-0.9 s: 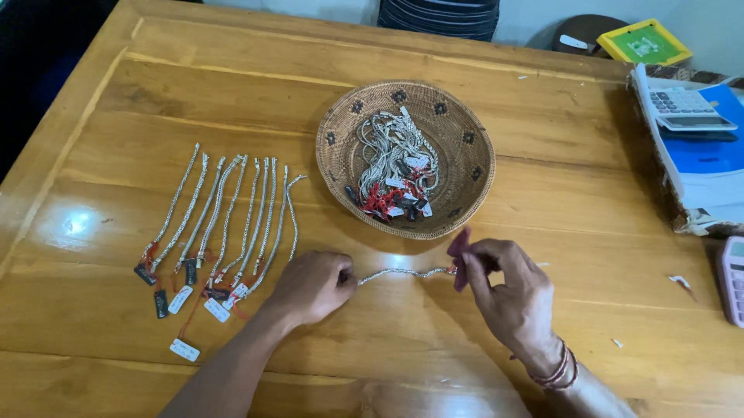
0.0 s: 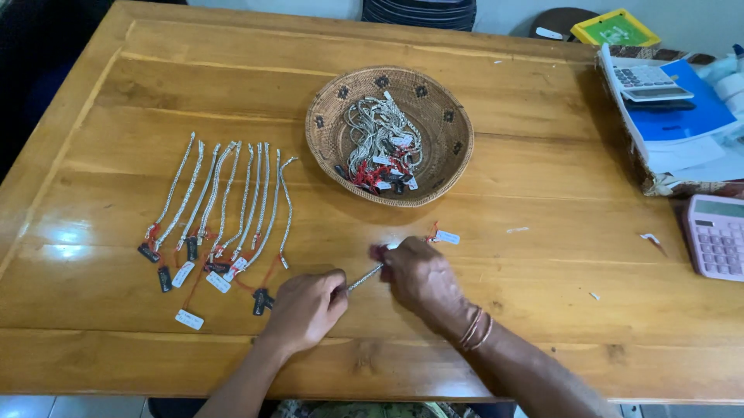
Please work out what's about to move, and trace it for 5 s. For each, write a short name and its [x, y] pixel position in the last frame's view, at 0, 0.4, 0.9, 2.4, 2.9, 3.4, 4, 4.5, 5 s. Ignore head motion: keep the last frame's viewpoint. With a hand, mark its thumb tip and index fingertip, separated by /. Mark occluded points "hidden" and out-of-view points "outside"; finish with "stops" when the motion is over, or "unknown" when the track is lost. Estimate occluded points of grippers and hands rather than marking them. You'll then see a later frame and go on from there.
silver chain bracelet with tag: [381, 265] [393, 263] [385, 276] [399, 278] [409, 272] [387, 285] [389, 285] [391, 286] [408, 274]
small maroon polishing cloth: [381, 255] [350, 284] [394, 264] [357, 308] [358, 300] [404, 274] [433, 267] [419, 277] [353, 303]
left hand: [342, 295]/[335, 299] [353, 295]/[342, 299] [352, 298]/[341, 303] stops
right hand: [388, 265]/[377, 259] [359, 287]/[351, 287] [398, 266]/[394, 260] [365, 297]/[359, 296] [369, 292]/[365, 299] [407, 270]/[401, 279] [437, 266]/[432, 270] [422, 274]/[416, 277] [366, 297]/[363, 296]

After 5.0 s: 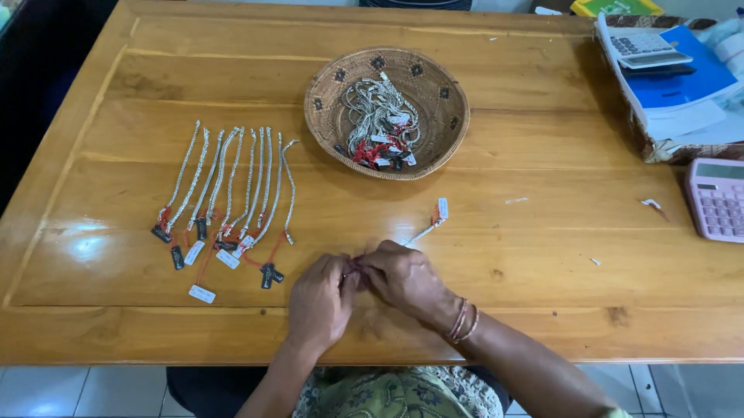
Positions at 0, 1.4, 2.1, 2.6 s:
silver chain bracelet with tag: [407, 244] [391, 251] [388, 252] [317, 253]
small maroon polishing cloth: [353, 271] [417, 234] [429, 233] [415, 226]
left hand: [351, 275]/[345, 276] [349, 275]/[348, 276] [343, 268]/[341, 272] [271, 219]/[296, 228]
right hand: [366, 264]/[363, 264] [419, 234]/[416, 236] [435, 231]/[432, 225] [428, 221]/[421, 213]

